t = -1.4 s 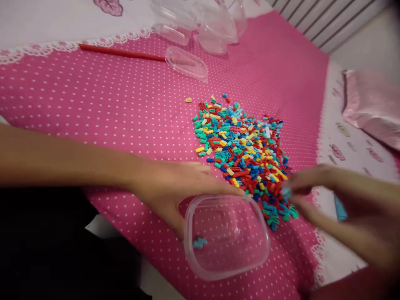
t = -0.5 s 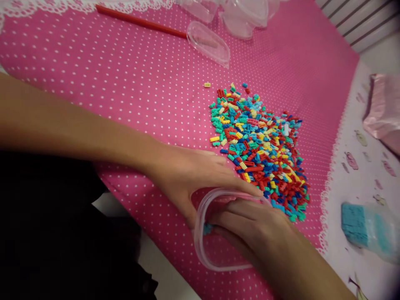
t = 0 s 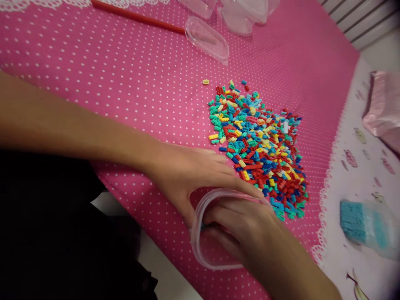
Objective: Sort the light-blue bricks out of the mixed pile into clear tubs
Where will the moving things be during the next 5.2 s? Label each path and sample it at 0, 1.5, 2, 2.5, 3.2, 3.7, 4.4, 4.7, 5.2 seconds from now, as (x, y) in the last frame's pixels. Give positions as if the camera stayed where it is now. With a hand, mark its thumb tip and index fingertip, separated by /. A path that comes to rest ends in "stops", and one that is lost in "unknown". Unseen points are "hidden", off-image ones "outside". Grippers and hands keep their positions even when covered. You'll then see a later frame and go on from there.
light-blue brick: hidden (218, 233) (218, 234) (218, 235) (209, 235) stops
light-blue brick: hidden (218, 227) (221, 227) (228, 233) (221, 233) (216, 233) (220, 234) (219, 231) (218, 235)
right hand: (208, 224)/(203, 229) (239, 235)/(229, 243) (240, 237)/(235, 244) (237, 236)/(231, 245) (219, 230)/(221, 257) (236, 223)/(219, 242) (237, 228)/(223, 242) (236, 224)/(219, 237) (228, 226)/(219, 243)

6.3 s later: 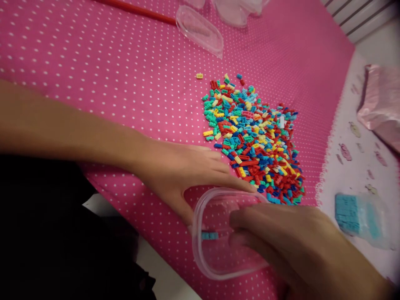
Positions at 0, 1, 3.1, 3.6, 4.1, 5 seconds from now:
clear plastic tub: (232, 233) (231, 232) hidden hidden hidden (275, 237)
right hand: (247, 227)/(237, 246) (254, 227)/(222, 231) unknown

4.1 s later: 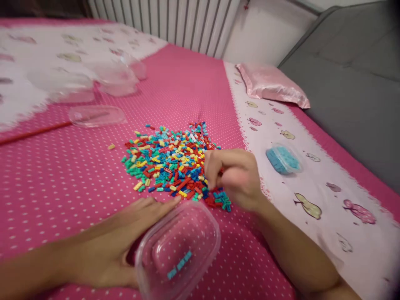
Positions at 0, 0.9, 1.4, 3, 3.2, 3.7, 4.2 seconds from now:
clear plastic tub: hidden (197, 251) (189, 262) (189, 262) (189, 262) (173, 224) (170, 216)

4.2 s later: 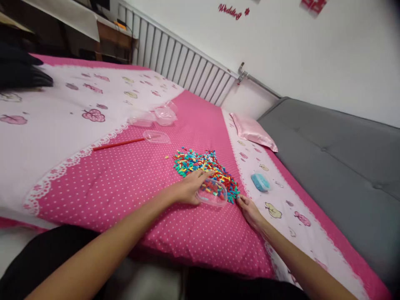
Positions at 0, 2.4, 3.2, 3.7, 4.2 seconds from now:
left hand: (199, 205)/(214, 174) (210, 187)/(207, 187) (210, 186)/(207, 188) unknown

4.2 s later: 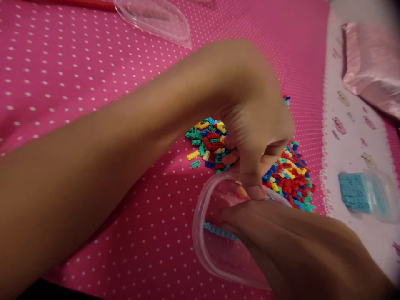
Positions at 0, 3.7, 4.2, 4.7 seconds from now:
clear plastic tub: (241, 231) hidden hidden (233, 227)
right hand: (260, 220)/(238, 243) (226, 212)/(207, 240) (209, 209)/(202, 231) (212, 207)/(203, 231)

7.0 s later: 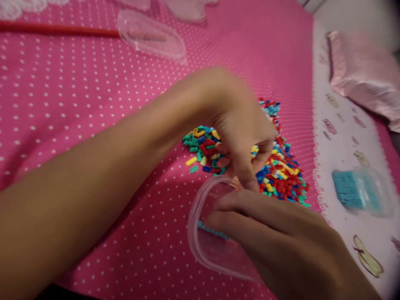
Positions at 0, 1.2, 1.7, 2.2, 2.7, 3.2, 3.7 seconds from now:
clear plastic tub: (231, 229) (234, 213) stops

